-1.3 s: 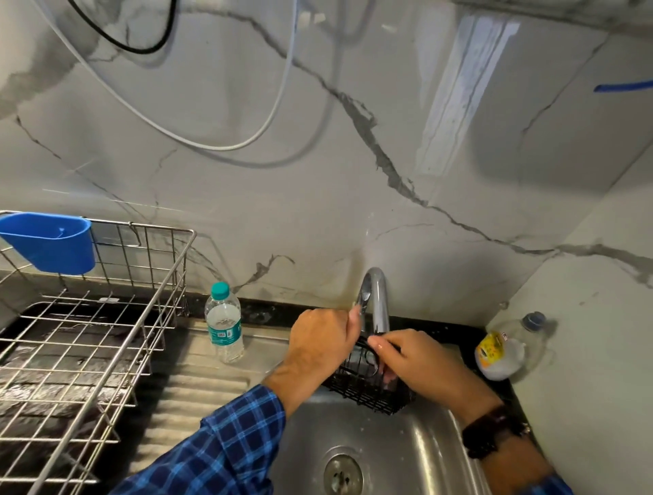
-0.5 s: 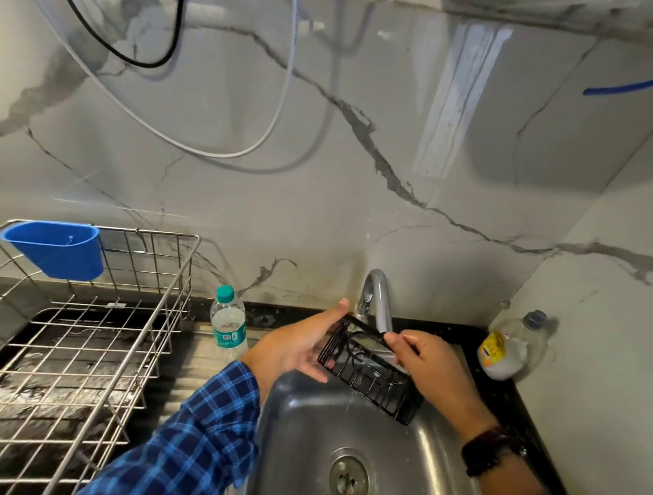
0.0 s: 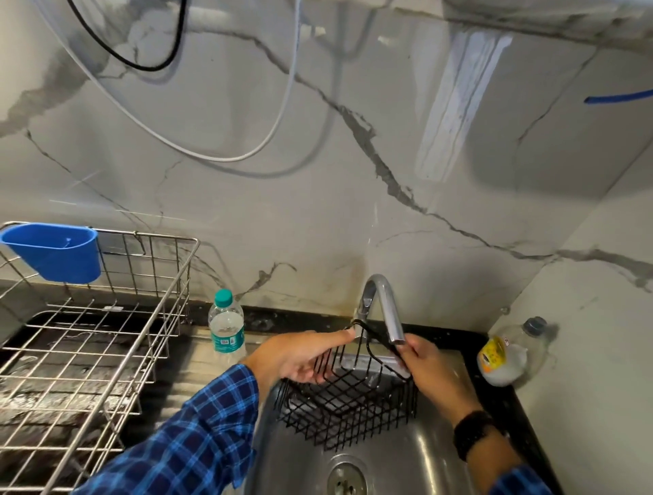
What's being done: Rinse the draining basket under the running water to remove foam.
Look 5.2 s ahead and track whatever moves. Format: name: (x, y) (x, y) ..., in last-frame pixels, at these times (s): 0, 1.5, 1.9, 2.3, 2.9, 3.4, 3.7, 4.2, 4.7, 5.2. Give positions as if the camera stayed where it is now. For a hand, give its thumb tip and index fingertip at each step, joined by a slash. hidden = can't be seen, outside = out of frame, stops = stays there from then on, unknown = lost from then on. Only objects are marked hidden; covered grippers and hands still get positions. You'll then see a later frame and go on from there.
black wire draining basket: (349, 393) (336, 393) (348, 422) (346, 426) (363, 394) (407, 416) (398, 404) (389, 399) (412, 436) (388, 429)
left hand: (357, 327)/(341, 352) (336, 328)/(331, 339) (368, 350)/(367, 373) (371, 358)/(370, 379) (324, 383)/(317, 380) (341, 404)/(352, 366) (339, 394)/(343, 368) (324, 392)/(323, 373) (351, 413)/(349, 394) (327, 415)/(329, 393)
right hand: (401, 342)/(394, 356) (398, 353)/(397, 363) (386, 353)/(395, 340) (382, 346)/(380, 354) (437, 347)/(435, 379) (376, 392)/(404, 371) (356, 409)/(350, 367) (343, 454)/(357, 465) (372, 384)/(378, 358) (427, 370)/(423, 377)

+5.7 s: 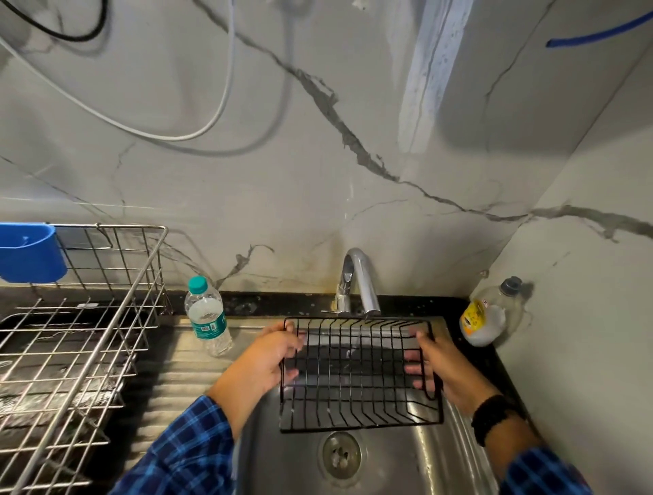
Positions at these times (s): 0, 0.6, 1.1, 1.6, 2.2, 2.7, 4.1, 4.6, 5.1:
black wire draining basket: (361, 374) (352, 353) (364, 371) (367, 355) (368, 364) (348, 372) (346, 382) (356, 376) (352, 362)
left hand: (301, 347)/(299, 332) (279, 351)/(285, 340) (305, 396)/(326, 330) (327, 332)/(307, 357) (355, 337)/(330, 353) (365, 355)/(344, 361) (362, 324)/(359, 344) (337, 336)/(330, 360) (318, 304)/(328, 332)
right hand: (415, 334)/(405, 335) (418, 339)/(416, 317) (421, 351)/(411, 342) (435, 356)/(432, 347) (366, 317)/(362, 329) (362, 317)/(352, 314) (361, 324)/(354, 335) (389, 324)/(387, 350) (430, 311)/(418, 340)

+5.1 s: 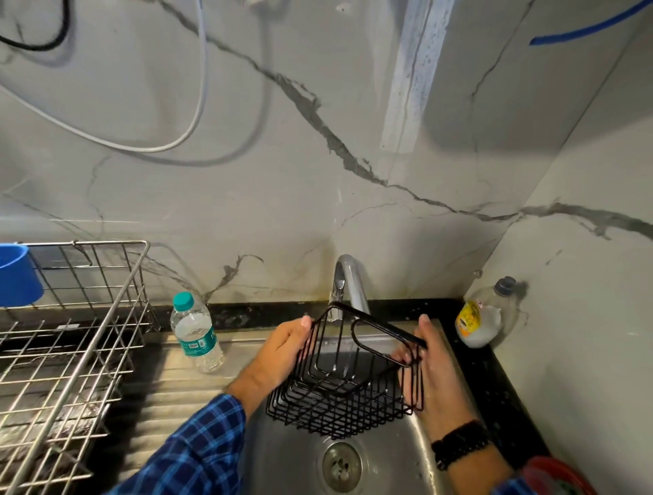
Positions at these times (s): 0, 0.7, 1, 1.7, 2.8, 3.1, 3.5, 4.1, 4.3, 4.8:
black wire draining basket: (347, 376) (345, 372) (342, 376) (335, 376) (337, 376) (345, 375) (367, 381) (400, 375) (399, 371) (403, 403)
left hand: (309, 316)/(321, 345) (332, 333)/(320, 349) (305, 310)/(286, 339) (300, 314)/(299, 349) (293, 311)/(271, 335) (330, 310)/(315, 337) (304, 367)/(309, 340) (342, 347)/(355, 328) (342, 352)/(342, 314) (335, 387)/(327, 388)
right hand: (425, 319)/(414, 350) (382, 314)/(390, 344) (399, 320)/(396, 350) (373, 324)/(360, 332) (415, 324)/(404, 345) (351, 336)/(349, 352) (350, 386)/(364, 383) (367, 429)/(387, 434) (381, 419)/(400, 436) (396, 457)/(402, 451)

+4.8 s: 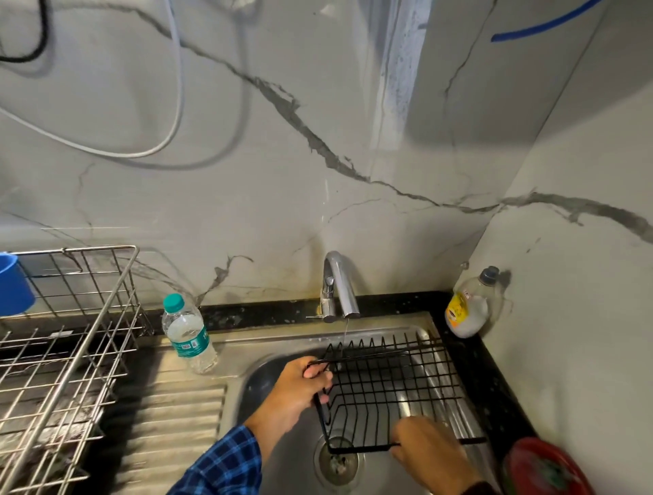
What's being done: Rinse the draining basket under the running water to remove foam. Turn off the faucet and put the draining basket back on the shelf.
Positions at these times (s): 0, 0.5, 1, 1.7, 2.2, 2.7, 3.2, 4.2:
black wire draining basket: (393, 393) (349, 401) (362, 427) (372, 466) (366, 459) (346, 457) (69, 464) outside
left hand: (327, 381)/(318, 381) (280, 383)/(280, 374) (300, 407)/(290, 399) (305, 331)/(311, 320) (319, 337)/(328, 309) (289, 344)/(273, 346) outside outside
right hand: (387, 445)/(394, 440) (352, 417)/(344, 415) (430, 448)/(424, 452) outside outside unknown

